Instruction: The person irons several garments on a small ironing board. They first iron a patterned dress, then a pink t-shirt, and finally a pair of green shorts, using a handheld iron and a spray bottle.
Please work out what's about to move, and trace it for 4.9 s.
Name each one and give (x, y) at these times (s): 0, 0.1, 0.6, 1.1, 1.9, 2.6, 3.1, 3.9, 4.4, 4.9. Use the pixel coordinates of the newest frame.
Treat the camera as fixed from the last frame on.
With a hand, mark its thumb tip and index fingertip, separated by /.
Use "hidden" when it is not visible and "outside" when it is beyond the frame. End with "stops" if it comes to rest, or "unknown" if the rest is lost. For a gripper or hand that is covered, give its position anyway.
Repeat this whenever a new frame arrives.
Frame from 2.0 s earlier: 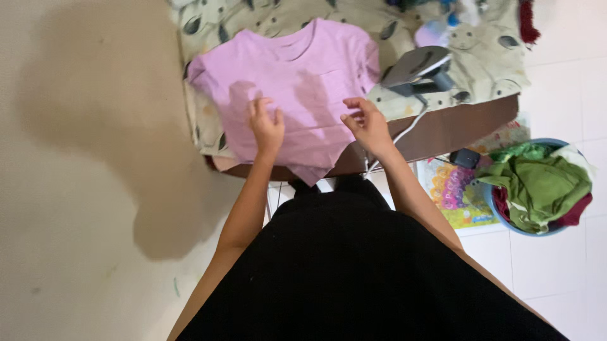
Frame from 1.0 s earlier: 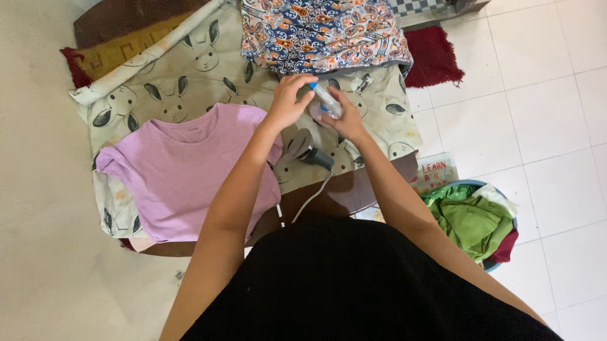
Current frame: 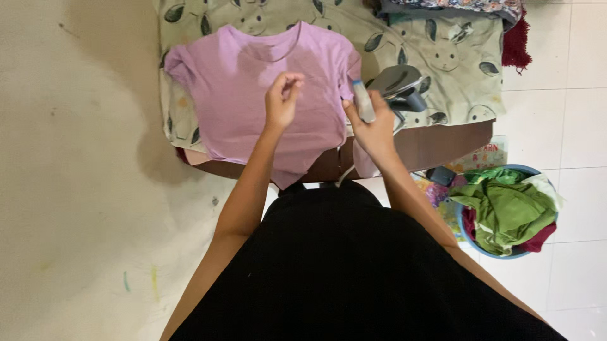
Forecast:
pink t-shirt: (266, 97) (266, 97) (266, 97) (266, 97) (266, 97) (266, 97) (253, 85) (260, 66) (265, 82) (265, 82)
spray bottle with blue nozzle: (365, 123) (355, 133) (296, 134) (265, 145) (357, 106) (413, 9) (408, 20) stops
grey corded clothes iron: (398, 90) (398, 90) (398, 90) (398, 90) (398, 90) (398, 90) (398, 90) (401, 47) (354, 52) (356, 58)
left hand: (298, 83)/(301, 80) (294, 94)/(296, 90) (253, 120)/(254, 117) (210, 123)/(210, 120) (306, 85)/(307, 80) (336, 75)/(332, 65) (333, 63)/(332, 63) (351, 33)/(355, 28) (323, 73)/(322, 59) (308, 82)/(303, 64)
right hand: (346, 104)/(359, 100) (338, 110)/(351, 110) (279, 119)/(289, 120) (247, 138)/(255, 136) (339, 104)/(351, 77) (399, 12)/outside (387, 111)/(388, 80) (400, 75)/(412, 67) (349, 46)/(364, 33) (351, 48)/(368, 42)

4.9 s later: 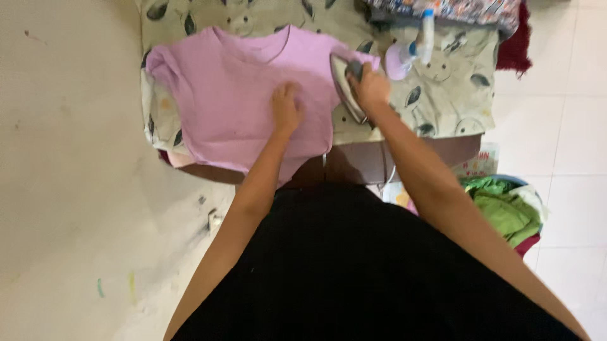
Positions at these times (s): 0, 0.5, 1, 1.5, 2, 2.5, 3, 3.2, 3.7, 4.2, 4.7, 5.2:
pink t-shirt: (251, 99) (251, 99) (251, 99) (251, 99) (251, 99) (251, 99) (251, 99) (251, 99) (251, 99) (251, 99) (251, 99) (288, 105)
grey corded clothes iron: (352, 87) (325, 68) (319, 62) (280, 81) (245, 89) (235, 93) (221, 75) (225, 110) (231, 121) (334, 84) (387, 108) (401, 111)
left hand: (301, 104)/(296, 85) (299, 126)/(274, 85) (290, 119)/(265, 83) (245, 120)/(212, 97) (207, 104)/(181, 85) (189, 88)/(171, 78) (176, 108)/(164, 100) (198, 135)/(186, 136) (193, 138)/(188, 136) (291, 124)/(287, 109) (230, 104)/(214, 96) (235, 98)/(221, 96)
right hand: (346, 75)/(364, 69) (311, 64)/(326, 54) (306, 55)/(324, 37) (268, 82)/(280, 69) (235, 87)/(239, 76) (223, 94)/(226, 84) (205, 73)/(218, 63) (213, 111)/(220, 99) (220, 125)/(226, 113) (322, 77)/(339, 75) (377, 96)/(398, 90) (342, 75)/(361, 52)

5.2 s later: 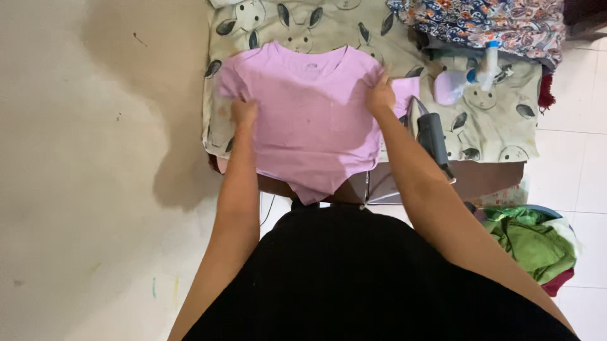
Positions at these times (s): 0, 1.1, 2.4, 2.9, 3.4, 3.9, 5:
pink t-shirt: (311, 114) (310, 42) (307, 60) stops
grey corded clothes iron: (429, 135) (429, 135) (418, 115) (398, 101) (356, 75) (333, 77) (302, 75)
left hand: (257, 102)/(242, 99) (280, 97)/(273, 93) (253, 117)/(249, 110) (341, 114)/(341, 106) (265, 96)/(250, 77) (265, 98)/(248, 79) (248, 99)/(236, 92)
right hand: (369, 88)/(391, 67) (341, 79)/(348, 77) (401, 118)/(408, 101) (403, 89)/(421, 81) (352, 61)/(369, 51) (336, 68)/(337, 62) (301, 81)/(302, 61)

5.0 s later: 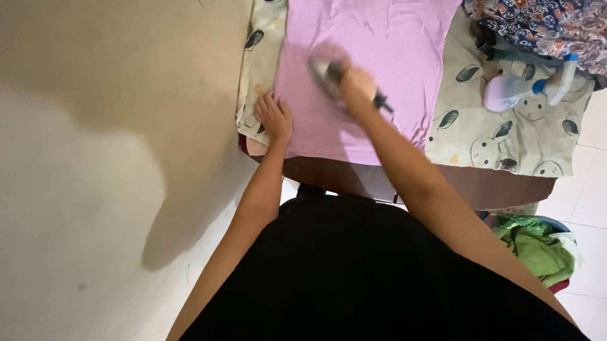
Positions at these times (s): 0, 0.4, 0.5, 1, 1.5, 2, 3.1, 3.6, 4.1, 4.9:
grey corded clothes iron: (341, 82) (329, 97) (329, 115) (424, 132) (373, 142) (319, 121) (440, 132) (480, 142) (530, 131) (537, 153)
left hand: (283, 99)/(271, 90) (283, 105)/(274, 99) (288, 107)/(275, 97) (293, 109)/(287, 101) (264, 119)/(247, 114) (262, 119)/(257, 123) (346, 120)/(345, 112) (388, 156)/(391, 137) (398, 191)/(393, 189) (384, 198)/(386, 195)
right hand: (341, 89)/(346, 69) (320, 94)/(328, 83) (327, 106)/(330, 96) (412, 114)/(434, 113) (351, 136)/(361, 126) (311, 112)/(317, 107) (419, 110)/(441, 109) (442, 127)/(466, 126) (472, 117)/(491, 114) (468, 120)/(476, 121)

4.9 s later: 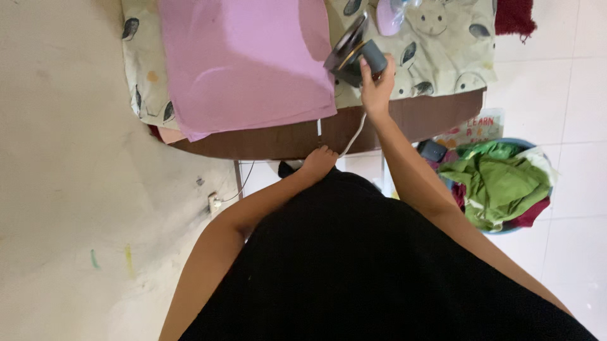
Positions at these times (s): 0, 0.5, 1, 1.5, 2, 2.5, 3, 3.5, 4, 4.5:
pink t-shirt: (247, 59) (247, 59) (247, 59) (238, 44) (262, 51) (246, 60) (271, 63) (279, 38) (230, 28) (249, 49)
grey corded clothes iron: (356, 55) (347, 63) (381, 42) (348, 30) stops
left hand: (331, 162)/(333, 159) (359, 157)/(359, 158) (336, 109)/(329, 89) (306, 103)/(301, 100) (298, 117)/(297, 111) (259, 39)/(262, 36) (219, 10)/outside outside (56, 3)/outside outside
right hand: (367, 58)/(376, 56) (370, 59)/(379, 58) (394, 53)/(409, 43) (303, 72)/(318, 74) (298, 53)/(308, 45) (269, 85)/(264, 74) (300, 24)/(294, 11) (300, 45)/(298, 2) (342, 29)/(337, 26) outside

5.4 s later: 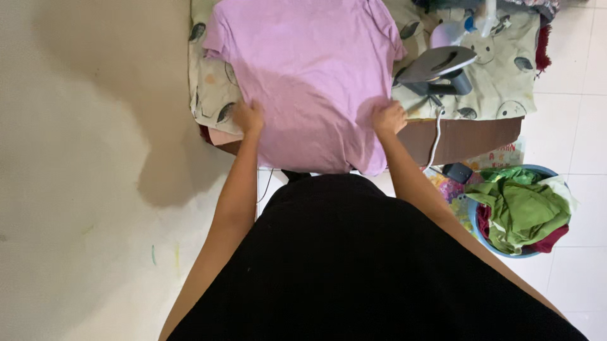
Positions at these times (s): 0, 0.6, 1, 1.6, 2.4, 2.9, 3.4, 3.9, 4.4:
pink t-shirt: (311, 81) (294, 86) (290, 80) (301, 76) stops
spray bottle with blue nozzle: (463, 26) (463, 26) (463, 26) (463, 26) (498, 26) (392, 108) (349, 114) (309, 126) (371, 134)
left hand: (254, 97)/(237, 97) (261, 94)/(246, 78) (303, 86)/(299, 68) (361, 39)/(360, 31) (377, 8)/(382, 2) (324, 68)/(327, 65) (284, 92)/(285, 88) (236, 96)/(237, 96) (282, 82)/(284, 83)
right hand: (377, 105)/(389, 105) (361, 81)/(368, 75) (375, 42)/(388, 20) (447, 23)/(455, 5) (495, 3)/outside (383, 90)/(394, 85) (331, 96)/(338, 96) (289, 121)/(292, 117) (354, 120)/(359, 116)

